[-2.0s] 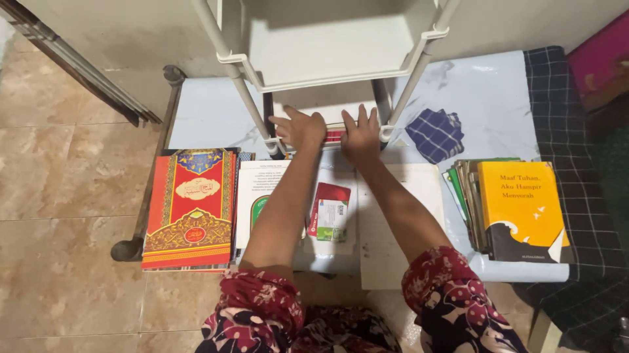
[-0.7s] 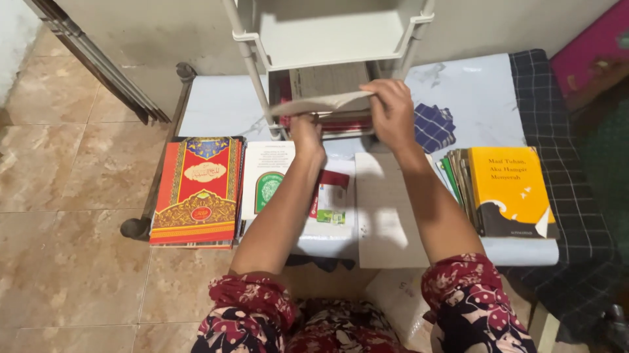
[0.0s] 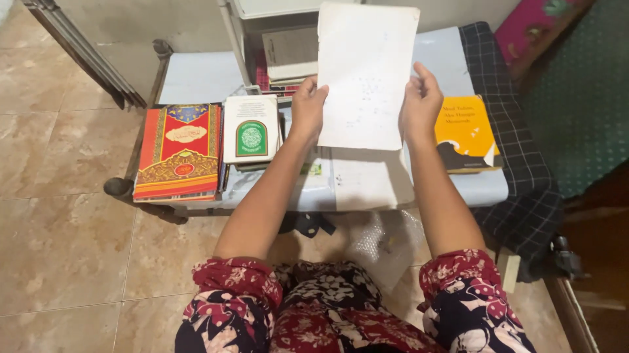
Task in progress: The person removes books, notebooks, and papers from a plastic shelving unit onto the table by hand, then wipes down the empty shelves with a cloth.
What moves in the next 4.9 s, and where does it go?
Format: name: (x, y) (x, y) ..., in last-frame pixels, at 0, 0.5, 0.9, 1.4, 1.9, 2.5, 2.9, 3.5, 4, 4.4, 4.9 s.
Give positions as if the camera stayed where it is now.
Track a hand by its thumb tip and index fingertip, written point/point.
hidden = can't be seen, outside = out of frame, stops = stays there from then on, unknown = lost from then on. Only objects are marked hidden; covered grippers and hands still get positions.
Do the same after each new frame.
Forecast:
white coverless notebook: (365, 76) (382, 106) (376, 141) (362, 150) (361, 145) (361, 145) (361, 145) (361, 145) (361, 145) (361, 145) hidden
worn lined notebook: (291, 53) (291, 53) (291, 53) (291, 53) (291, 53) (306, 57) (306, 67) (356, 75) (383, 35) (402, 95) (359, 151)
left hand: (328, 87)/(330, 79) (382, 143)/(381, 122) (365, 151)/(336, 134) (356, 152)/(335, 135) (294, 67)/(267, 62) (279, 65)/(271, 64) (309, 75)/(292, 66) (326, 105)/(327, 91) (361, 78)/(360, 56) (401, 131)/(400, 108) (338, 153)/(327, 135)
right hand: (407, 87)/(412, 66) (389, 116)/(380, 111) (406, 135)/(399, 130) (375, 144)/(377, 140) (318, 73)/(314, 59) (316, 84)/(316, 65) (327, 66)/(321, 68) (384, 81)/(376, 64) (383, 54)/(415, 7) (408, 89)/(400, 91) (381, 139)/(383, 127)

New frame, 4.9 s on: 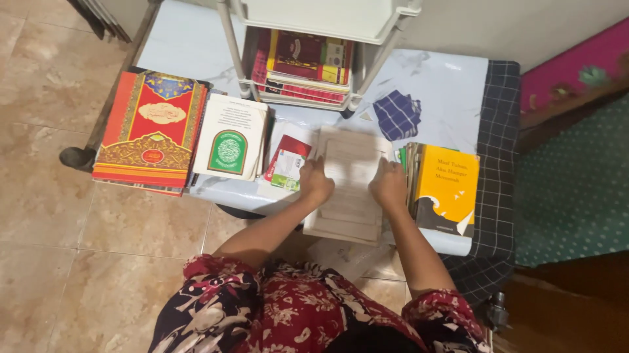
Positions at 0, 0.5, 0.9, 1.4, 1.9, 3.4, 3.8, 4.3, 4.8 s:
maroon booklet with yellow trim: (309, 59) (309, 59) (307, 51) (297, 54) (344, 74) (357, 179) (351, 178) stops
left hand: (327, 180)/(320, 156) (315, 78)/(291, 59) (292, 65)/(273, 55) (276, 56)/(262, 48) (320, 97)/(323, 83) (338, 181)/(330, 159) (329, 120)/(310, 97) (304, 92)/(300, 87) (304, 89)/(287, 81)
right hand: (377, 177)/(382, 165) (319, 85)/(315, 70) (314, 78)/(310, 60) (321, 71)/(315, 61) (392, 88)/(385, 81) (367, 175)/(385, 156) (342, 128)/(343, 109) (311, 89)/(310, 65) (316, 83)/(316, 82)

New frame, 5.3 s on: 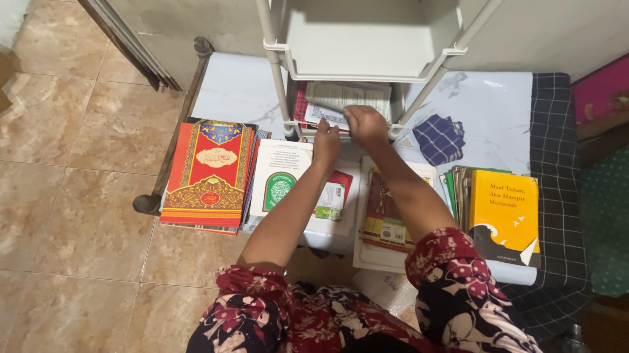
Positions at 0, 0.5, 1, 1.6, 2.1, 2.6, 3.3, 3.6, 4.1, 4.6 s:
pale green booklet with printed text: (348, 98) (371, 119) (439, 185) (420, 220) (413, 223) (413, 223) (413, 223) (413, 223) hidden hidden
folded white printed paper: (326, 117) (326, 117) (326, 117) (326, 117) (326, 117) (353, 100) (397, 136) (404, 175) (398, 212) (400, 214)
left hand: (336, 127)/(326, 119) (348, 128)/(343, 116) (393, 175)/(392, 168) (372, 177)/(355, 158) (343, 133)/(326, 115) (342, 132)/(326, 117) (364, 140)/(364, 130) (381, 171)/(380, 162) (381, 206)/(369, 186) (349, 131)/(334, 112)
right hand: (348, 113)/(345, 110) (404, 125)/(401, 107) (445, 182)/(458, 164) (400, 183)/(403, 166) (357, 132)/(352, 115) (377, 116)/(373, 106) (426, 142)/(419, 140) (428, 175)/(428, 167) (419, 218)/(424, 201) (365, 142)/(362, 124)

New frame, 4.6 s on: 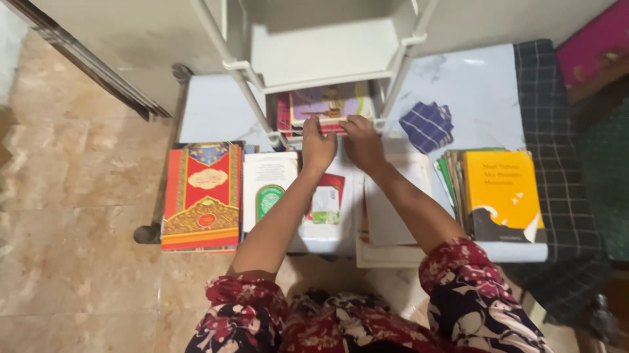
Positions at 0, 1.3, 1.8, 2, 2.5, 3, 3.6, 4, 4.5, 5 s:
lavender booklet with mosque picture: (330, 102) (309, 105) (391, 110) (427, 121) (399, 193) (391, 201) stops
magenta booklet with Arabic text: hidden (327, 91) (327, 91) (327, 91) (327, 91) (327, 91) (327, 91) (317, 95) (315, 108) (320, 99)
left hand: (331, 131)/(314, 114) (317, 131)/(292, 118) (360, 132)/(362, 119) (385, 134)/(386, 127) (366, 194)/(375, 187) (369, 185)/(363, 165) (323, 122)/(305, 103) (323, 129)/(308, 106) (320, 123)/(301, 110) (312, 123)/(301, 107)
right hand: (348, 139)/(341, 122) (338, 112)/(330, 105) (439, 114)/(432, 105) (465, 129)/(458, 127) (433, 196)/(430, 192) (403, 181)/(409, 172) (322, 124)/(320, 98) (328, 119)/(322, 110) (327, 124)/(326, 120) (322, 132)/(321, 107)

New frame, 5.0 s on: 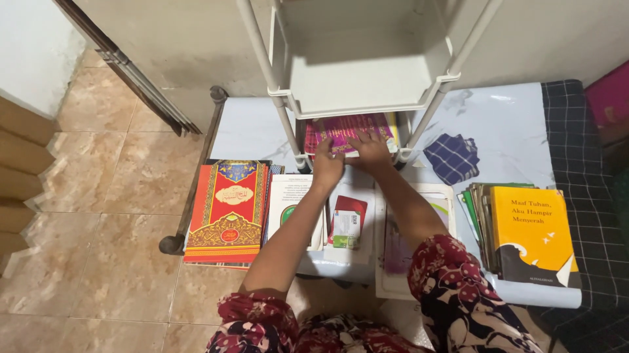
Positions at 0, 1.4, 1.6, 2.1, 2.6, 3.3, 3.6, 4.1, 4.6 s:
magenta booklet with Arabic text: (349, 130) (398, 143) (411, 153) (409, 230) stops
mint green booklet with decorative border: hidden (346, 130) (346, 130) (346, 130) (346, 130) (346, 130) (345, 127) (338, 142) (405, 155)
left hand: (340, 153)/(330, 137) (374, 154)/(376, 139) (387, 161)/(385, 138) (391, 224)/(391, 211) (370, 186)/(353, 163) (339, 158)/(328, 136) (330, 157)/(322, 131) (328, 152)/(285, 138) (372, 164)/(371, 160)
right hand: (347, 162)/(349, 137) (430, 149)/(436, 121) (447, 162)/(447, 139) (439, 227)/(447, 210) (395, 195)/(392, 176) (349, 153)/(345, 135) (352, 146)/(347, 138) (370, 149)/(367, 142) (444, 158)/(449, 136)

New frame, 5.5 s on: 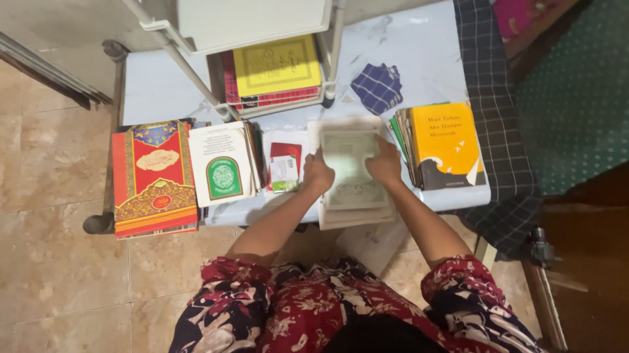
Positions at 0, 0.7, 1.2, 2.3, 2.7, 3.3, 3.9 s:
thin yellow booklet: (277, 66) (277, 66) (277, 66) (288, 58) (353, 80) (354, 170) (347, 164)
left hand: (327, 169)/(318, 146) (273, 92)/(255, 73) (277, 92)/(262, 75) (272, 86)/(268, 74) (306, 89)/(314, 81) (325, 171)/(323, 155) (278, 100)/(257, 80)
right hand: (370, 159)/(377, 135) (285, 92)/(277, 71) (286, 92)/(279, 75) (335, 61)/(328, 51) (394, 72)/(413, 33) (380, 148)/(382, 127) (299, 103)/(286, 88)

